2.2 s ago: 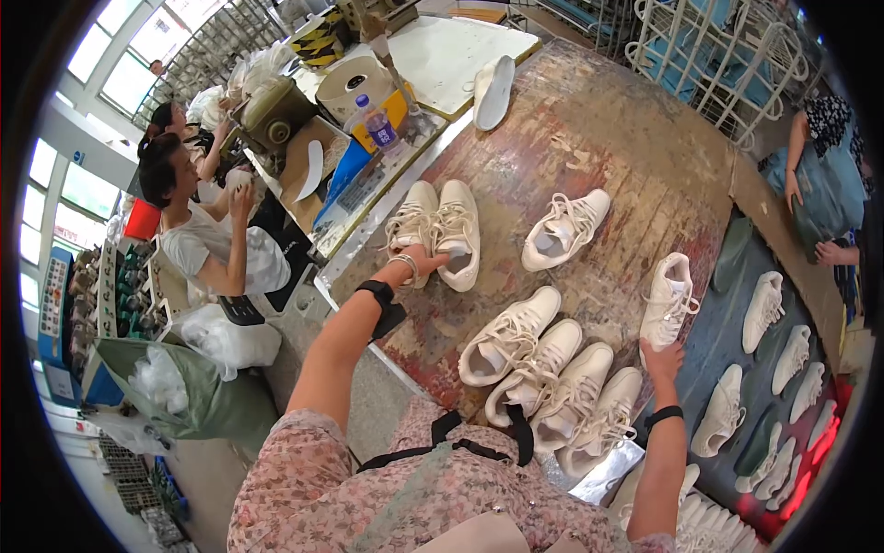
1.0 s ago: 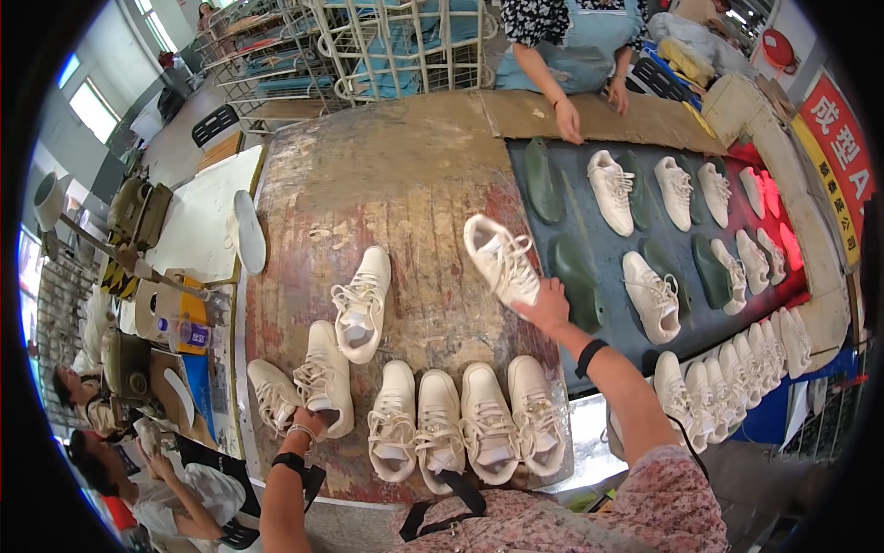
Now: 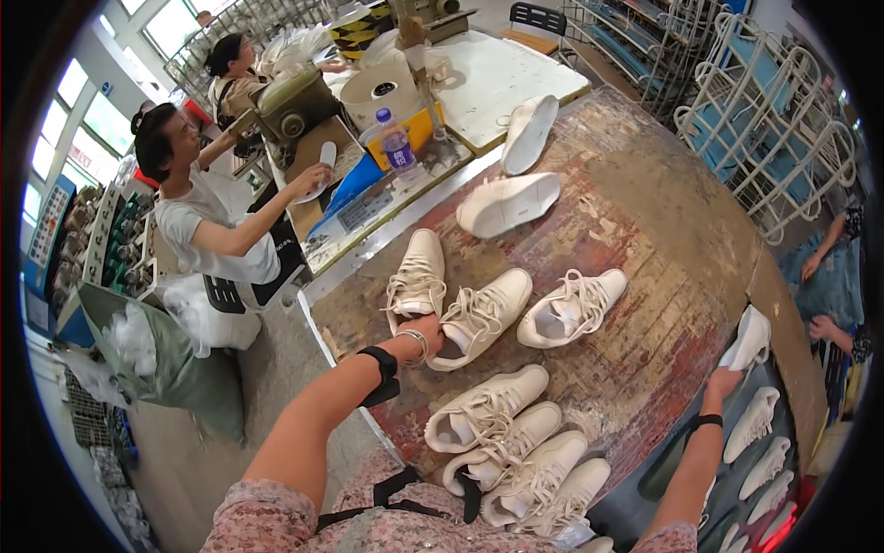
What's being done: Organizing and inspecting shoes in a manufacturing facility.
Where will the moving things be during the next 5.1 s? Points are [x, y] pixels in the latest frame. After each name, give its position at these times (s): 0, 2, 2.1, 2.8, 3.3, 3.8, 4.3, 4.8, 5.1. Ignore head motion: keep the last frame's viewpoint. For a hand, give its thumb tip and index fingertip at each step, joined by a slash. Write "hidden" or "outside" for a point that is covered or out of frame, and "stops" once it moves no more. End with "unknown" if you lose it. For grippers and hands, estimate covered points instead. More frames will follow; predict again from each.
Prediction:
cream lace-up sneaker: [417, 283] [423, 288] [426, 287] [383, 266] [384, 270] [397, 290] [386, 287] [393, 264] [379, 258]
cream lace-up sneaker: [481, 318] [488, 334] [490, 334] [497, 339] stops
cream lace-up sneaker: [747, 341] [748, 360] stops
cream lace-up sneaker: [529, 133] [529, 133] [529, 133] [529, 133] [529, 133] [529, 133] [522, 145] [532, 261] [478, 378]
cream lace-up sneaker: [508, 203] [508, 203] [512, 203] [472, 250] [438, 309] [448, 304] stops
left hand: [439, 334]/[433, 333] [449, 344]/[443, 343] [451, 345]/[446, 344] [400, 319]/[389, 316] [408, 315]/[405, 316] [410, 345]/[419, 335] [386, 350]/[396, 344] [406, 314]/[413, 306] [398, 304]/[396, 296]
right hand: [725, 366]/[735, 369] [470, 235]/[476, 197] [469, 236]/[471, 200] [441, 283]/[466, 266] [440, 355]/[442, 349] [521, 158]/[553, 137] [520, 174]/[541, 146] [539, 264]/[535, 260] [506, 426]/[494, 400]

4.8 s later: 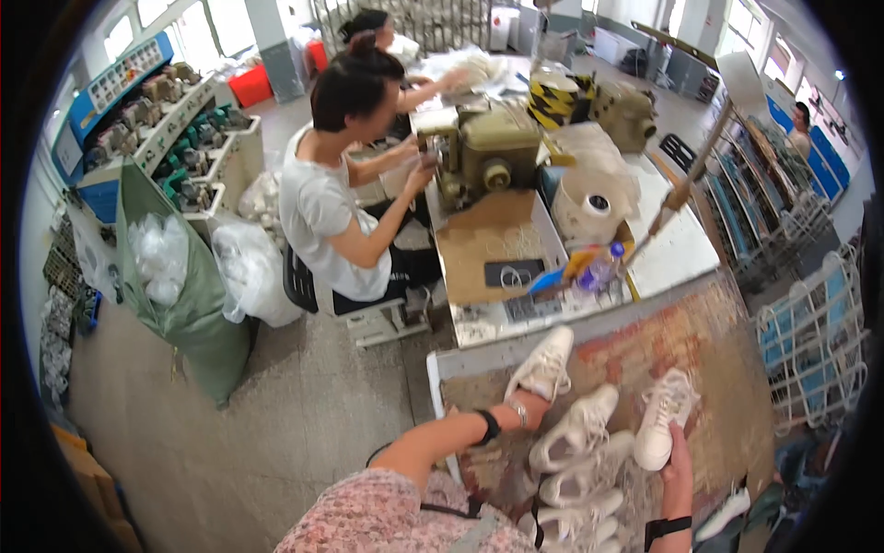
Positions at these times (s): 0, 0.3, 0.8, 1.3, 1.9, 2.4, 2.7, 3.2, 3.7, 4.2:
cream lace-up sneaker: [541, 369] [532, 358] [552, 392] stops
cream lace-up sneaker: [664, 418] [644, 503] outside outside [487, 344] [509, 364] [504, 363] [497, 363] [484, 379] [562, 442]
left hand: [533, 417]/[537, 409] [530, 406]/[525, 394] [547, 441]/[546, 428] [496, 520]/[509, 512] [458, 347]/[471, 351] [484, 364]/[486, 375] [480, 366]/[482, 370] [478, 371]/[476, 371] [463, 399]/[463, 400] [509, 465]/[516, 450]
right hand: [668, 422]/[661, 414] [652, 532]/[638, 516] outside [580, 549]/[565, 538] [538, 533]/[531, 516] [535, 521]/[534, 509] [502, 517]/[504, 509] [501, 518]/[503, 510] [500, 528]/[502, 517] [513, 497]/[518, 475]

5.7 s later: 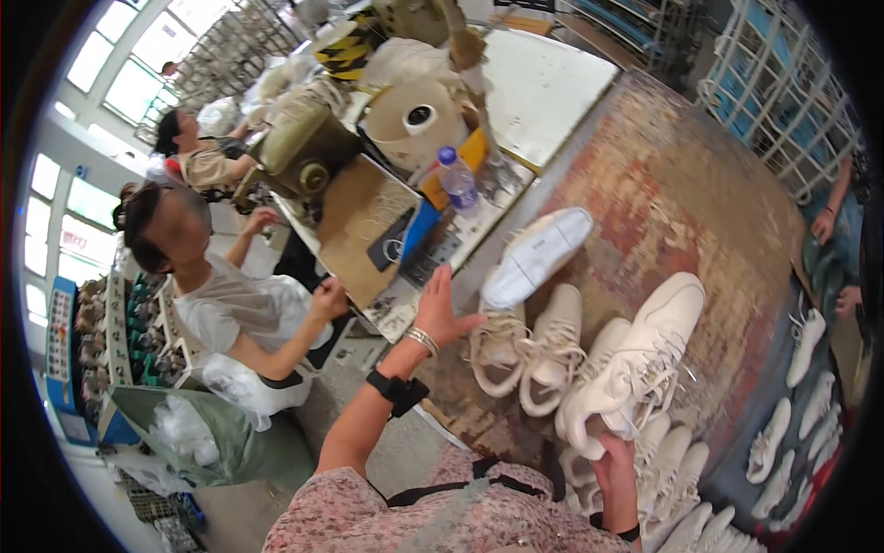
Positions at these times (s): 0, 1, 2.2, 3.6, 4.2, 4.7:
cream lace-up sneaker: [635, 362] [723, 442] [639, 542] [644, 509] [664, 528] [659, 534]
cream lace-up sneaker: hidden [516, 522] outside [604, 540] [634, 533] [647, 544]
left hand: [481, 319]/[448, 266] [481, 473]/[502, 479] [508, 522]/[536, 497] [599, 486]/[628, 498] [630, 498]/[641, 500] [631, 526]/[638, 505]
right hand: [603, 439]/[610, 406] [682, 498]/[687, 461] [579, 481]/[588, 437] outside/[620, 532] outside/[633, 549] outside

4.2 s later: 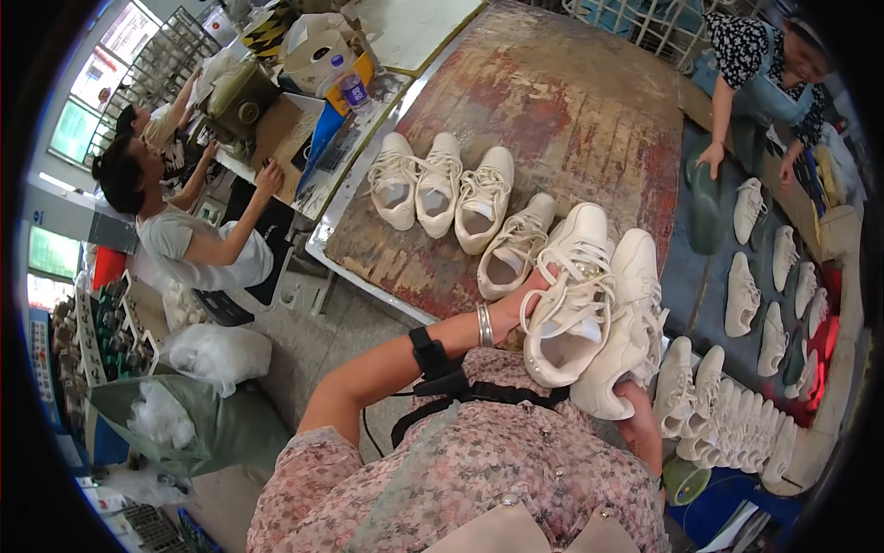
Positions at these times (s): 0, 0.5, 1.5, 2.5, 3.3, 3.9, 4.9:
cream lace-up sneaker: [624, 325] [625, 337] [666, 217] [709, 174] stops
cream lace-up sneaker: [569, 294] [590, 298] [583, 264] [641, 216] [684, 255] [697, 255] [697, 255]
cream lace-up sneaker: [515, 246] [515, 246] [515, 246] [515, 246] [515, 246] [519, 239] [565, 270]
cream lace-up sneaker: hidden [597, 270] [597, 270] [597, 270] [597, 270] [597, 270] [604, 315]
cream lace-up sneaker: hidden hidden [627, 289] [627, 289] [627, 289] [627, 289] [626, 332]
cream lace-up sneaker: [630, 307] [630, 307] [630, 307] [630, 307] [630, 307] [636, 306] [658, 350]
left hand: [550, 268]/[573, 286] [565, 297]/[571, 289] [537, 285]/[544, 284] [609, 238]/[607, 235] [550, 282]/[551, 279] [493, 286]/[483, 260] [564, 338]/[549, 321]
right hand: [618, 386]/[606, 371] [606, 398]/[596, 381] [699, 217]/[704, 198] [669, 229]/[658, 217] [678, 278]/[686, 274] [612, 342]/[613, 346] [618, 363]/[623, 373]

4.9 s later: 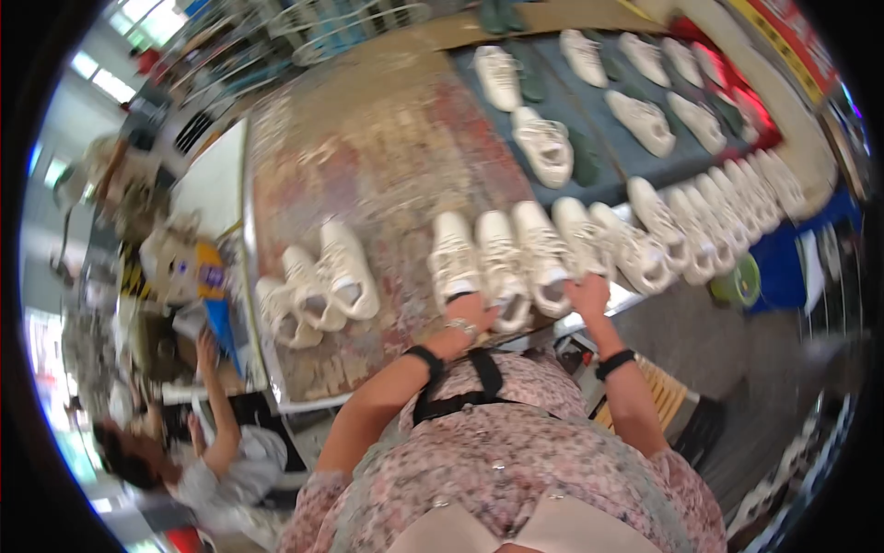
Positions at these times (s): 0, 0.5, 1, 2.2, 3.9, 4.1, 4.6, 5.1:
cream lace-up sneaker: [285, 312] [285, 312] [285, 312] hidden [174, 508] [172, 507] hidden hidden
cream lace-up sneaker: [348, 270] [347, 267] [435, 263] [439, 282] stops
cream lace-up sneaker: [314, 288] [314, 288] [372, 271] [386, 277] stops
cream lace-up sneaker: [454, 263] [485, 266] stops
cream lace-up sneaker: [503, 270] [526, 262] stops
cream lace-up sneaker: [546, 257] [568, 252] stops
left hand: [500, 310]/[479, 309] [375, 296]/[362, 293] [422, 296]/[414, 292] unknown
right hand: [567, 283]/[581, 284] [600, 271]/[608, 264] [492, 311]/[493, 303] [420, 369]/[419, 360] [381, 437]/[383, 426] [382, 433]/[384, 422] [394, 458]/[399, 447] [467, 443]/[470, 434]

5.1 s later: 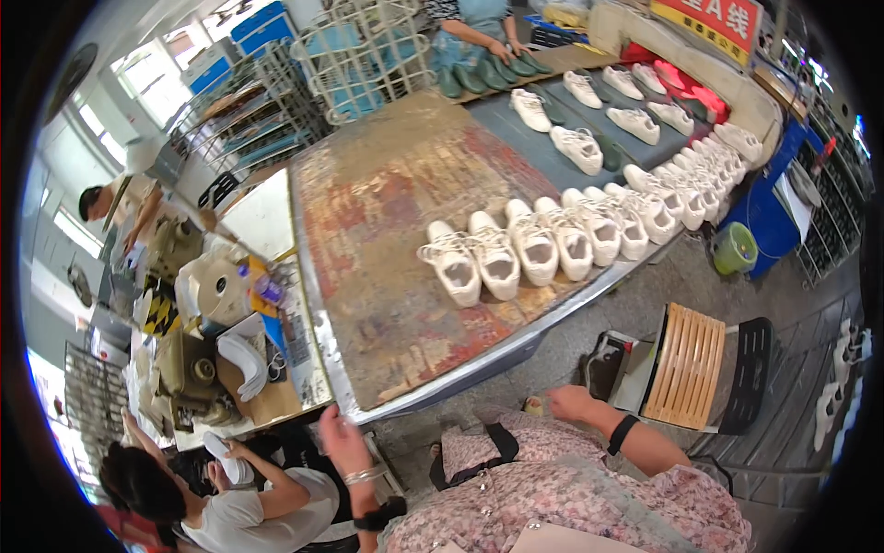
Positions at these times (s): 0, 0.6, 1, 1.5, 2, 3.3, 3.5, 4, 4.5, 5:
cream lace-up sneaker: [452, 263] [448, 267] [457, 280] [464, 291] [474, 282] [472, 286] [473, 283] [468, 277] [469, 281] [473, 274]
left hand: [344, 422]/[335, 410] [450, 282]/[422, 266] [448, 302]/[434, 275] [470, 318]/[448, 303] [478, 297]/[456, 294] [457, 314]/[463, 322] [465, 311]/[465, 318] [485, 302]/[468, 307] [468, 308]/[468, 315] [472, 279]/[442, 287]
right hand: [552, 409]/[551, 403] [617, 376]/[616, 368] [642, 286]/[646, 270] [624, 244]/[619, 233] [577, 212]/[566, 198] [560, 239]/[548, 225] [559, 239]/[548, 225] unknown

